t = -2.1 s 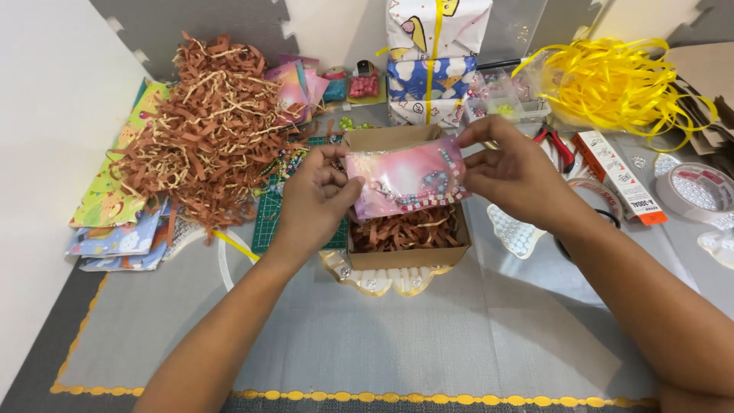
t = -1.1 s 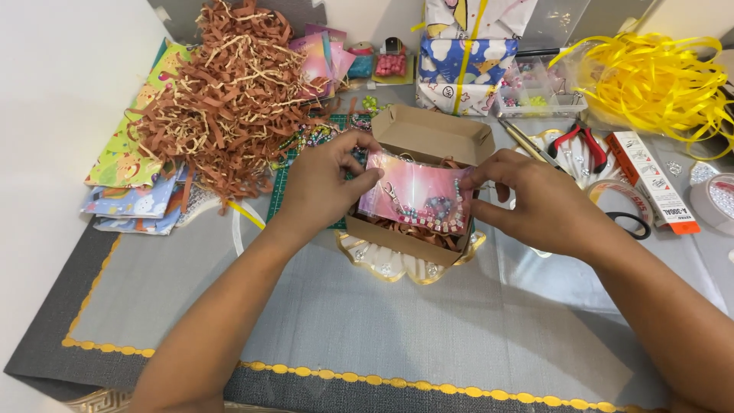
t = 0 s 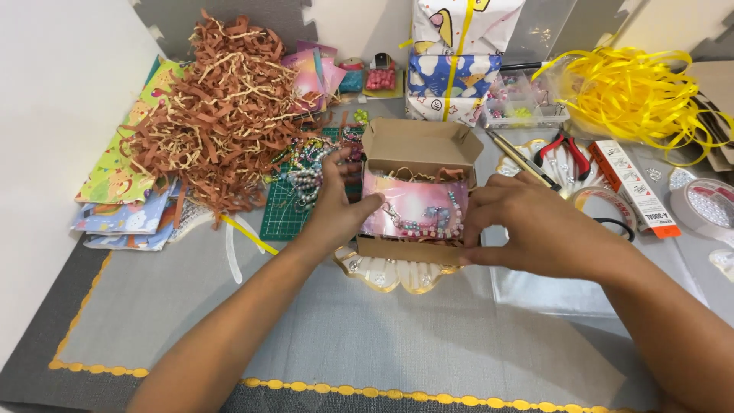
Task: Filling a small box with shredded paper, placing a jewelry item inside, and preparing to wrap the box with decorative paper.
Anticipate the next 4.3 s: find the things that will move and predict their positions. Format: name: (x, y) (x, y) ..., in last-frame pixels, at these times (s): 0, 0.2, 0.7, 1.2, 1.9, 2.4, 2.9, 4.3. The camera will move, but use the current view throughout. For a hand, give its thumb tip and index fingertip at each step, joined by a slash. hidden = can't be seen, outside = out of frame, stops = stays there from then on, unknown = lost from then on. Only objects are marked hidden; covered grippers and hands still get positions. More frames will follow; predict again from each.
small brown cardboard box: (415, 215) (418, 209) (419, 203) (417, 204) (417, 212) (422, 201) (423, 201) (429, 207)
left hand: (381, 196)/(351, 153) (379, 190)/(354, 155) (367, 182)/(361, 155) (364, 187)/(362, 158) (369, 192)/(362, 152) (369, 193)/(357, 145) (373, 192)/(371, 159) (353, 196)/(373, 175)
right hand: (462, 263)/(471, 256) (475, 176)/(478, 163) (483, 143)/(466, 148) (473, 197)/(467, 163) (450, 183)/(466, 203) (464, 159)/(465, 154) (480, 167)/(471, 167) (451, 191)/(446, 162)

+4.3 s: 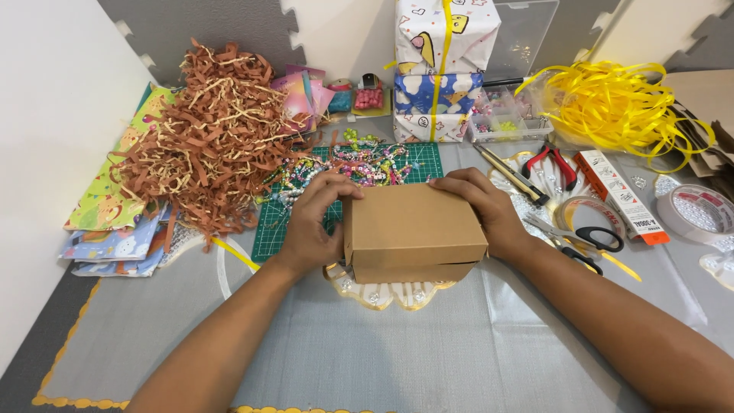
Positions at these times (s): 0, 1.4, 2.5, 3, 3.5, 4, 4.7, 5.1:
small brown cardboard box: (414, 227) (408, 208) (414, 193) (399, 185) (413, 190) (428, 179) stops
stack of folded patterned wrapping papers: (105, 197) (105, 197) (105, 197) (105, 197) (105, 197) (105, 197) (98, 181) (83, 174)
left hand: (343, 216)/(361, 195) (385, 270)/(372, 180) (353, 202)/(340, 169) (353, 193)/(356, 181) (352, 185)/(330, 173) (88, 174)/(80, 168) (87, 216)/(97, 203) (55, 207)/(65, 190)
right hand: (439, 208)/(433, 180) (466, 240)/(439, 192) (444, 246)/(449, 156) (469, 184)/(473, 139) (453, 194)/(451, 169) (464, 181)/(463, 161) stops

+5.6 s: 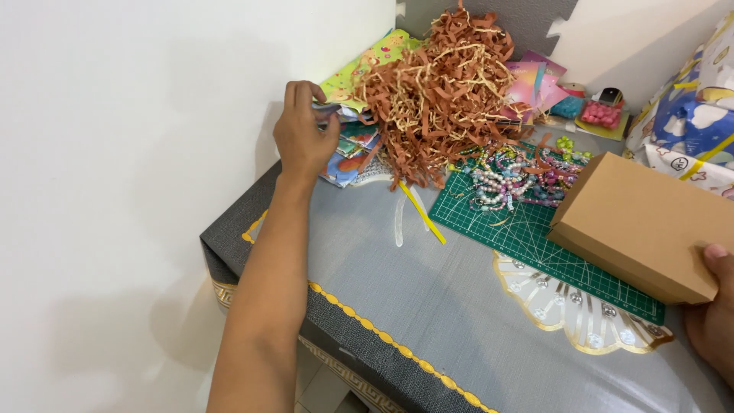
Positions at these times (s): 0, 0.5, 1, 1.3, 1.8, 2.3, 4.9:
small brown cardboard box: (645, 227) (645, 228) (646, 227) (644, 227) (644, 229) (646, 226) outside
blue airplane-print wrapping paper: (347, 168) (347, 168) (347, 168) (347, 168) (347, 168) (350, 165) outside
stack of folded patterned wrapping papers: (353, 87) (348, 95) (344, 88) (343, 91) (346, 110) stops
left hand: (331, 117)/(323, 104) (340, 140)/(343, 141) (359, 150)/(354, 107) (354, 136)/(343, 128) (344, 166)/(337, 158) (353, 195)/(335, 153) outside
right hand: (707, 246)/(699, 230) (705, 243)/(704, 227) (707, 245)/(707, 231) (705, 244)/(701, 231) (706, 245)/(705, 228) (707, 244)/(703, 228) outside

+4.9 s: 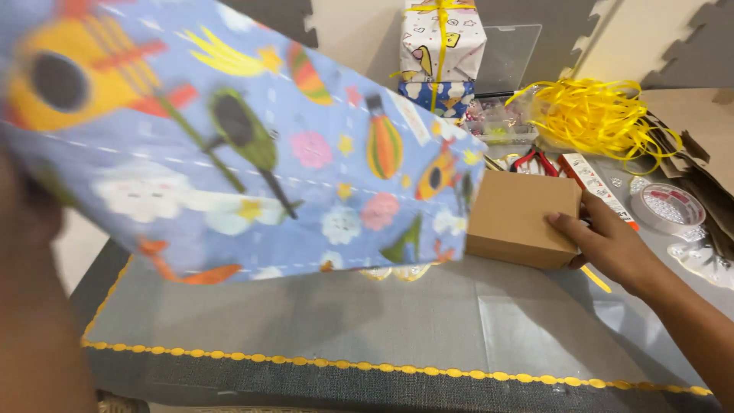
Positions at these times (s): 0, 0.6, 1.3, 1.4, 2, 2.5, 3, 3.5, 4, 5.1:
small brown cardboard box: (523, 218) (502, 194) stops
blue airplane-print wrapping paper: (258, 155) (421, 251) (411, 255) (410, 257) (422, 237) (427, 234) (436, 214) (376, 208) (378, 215) (404, 227)
left hand: (9, 23)/(95, 3) (348, 259)/(341, 191) (359, 293)/(395, 218) (361, 291)/(394, 221) (356, 197)/(358, 202) (400, 259)/(405, 214) (397, 262)/(412, 182) (346, 285)/(355, 292) (382, 354)/(372, 295) (389, 382)/(366, 311)
right hand: (553, 214)/(559, 204) (436, 336)/(437, 272) (456, 316)/(452, 249) (455, 319)/(452, 252) (500, 260)/(490, 244) (530, 206)/(521, 196) (520, 155)/(511, 155) (494, 102)/(496, 114) (467, 110)/(460, 111) (522, 135)/(540, 125)

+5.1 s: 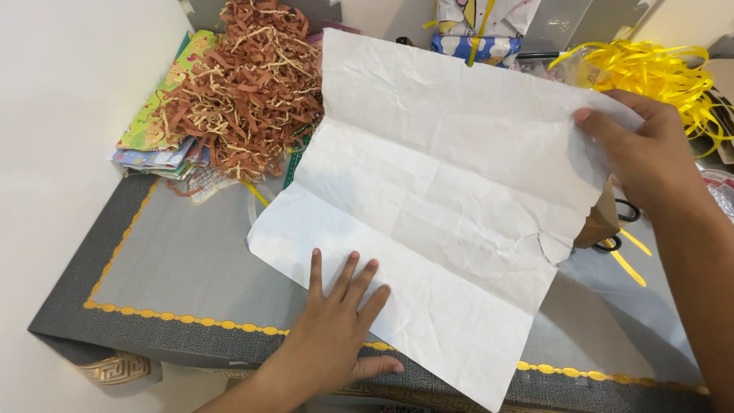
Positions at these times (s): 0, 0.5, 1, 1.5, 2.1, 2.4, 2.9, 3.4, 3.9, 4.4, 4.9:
blue airplane-print wrapping paper: (430, 206) (410, 237) (413, 239) (409, 285) (451, 301) (446, 314) (198, 356) (61, 382) (70, 340) (140, 202) (184, 188)
stack of folded patterned wrapping papers: (155, 124) (155, 124) (155, 124) (155, 124) (155, 124) (155, 124) (155, 124) (149, 100) (162, 78) (164, 47) (156, 80)
left hand: (405, 368)/(384, 293) (386, 351)/(383, 349) (397, 350)/(399, 318) (383, 372)/(416, 360) (376, 269)/(380, 209) (376, 306)/(383, 250) (105, 397)/(135, 348) outside outside (87, 209)/(102, 184) (143, 166)/(137, 153)
right hand: (578, 109)/(598, 97) (559, 239)/(525, 219) (512, 385)/(463, 298) (505, 412)/(470, 392) (555, 327)/(579, 275) (539, 336)/(545, 277) (342, 221)/(344, 205) (169, 190)/(154, 124) (166, 134)/(191, 118) (196, 41)/(211, 47) (182, 126)/(179, 122)

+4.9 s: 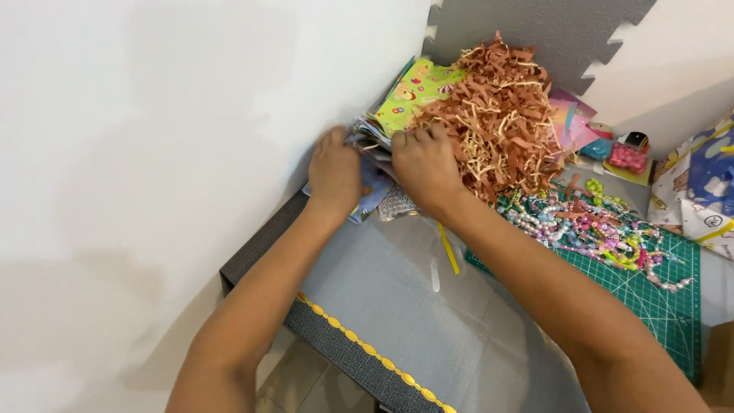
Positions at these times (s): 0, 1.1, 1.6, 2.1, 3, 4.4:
stack of folded patterned wrapping papers: (407, 103) (396, 124) (389, 121) (405, 110) (404, 108) (432, 81)
blue cartoon-character wrapping paper: hidden hidden hidden (407, 162) (407, 162) (400, 124)
left hand: (349, 167)/(348, 153) (363, 184)/(353, 170) (350, 172)/(351, 159) (370, 179)/(371, 175) (383, 186)/(390, 141) (385, 164)/(380, 166)
right hand: (403, 149)/(402, 143) (454, 145)/(455, 137) (406, 172)/(399, 161) (430, 117)/(432, 114) (416, 159)/(408, 138) (456, 102)/(463, 87)

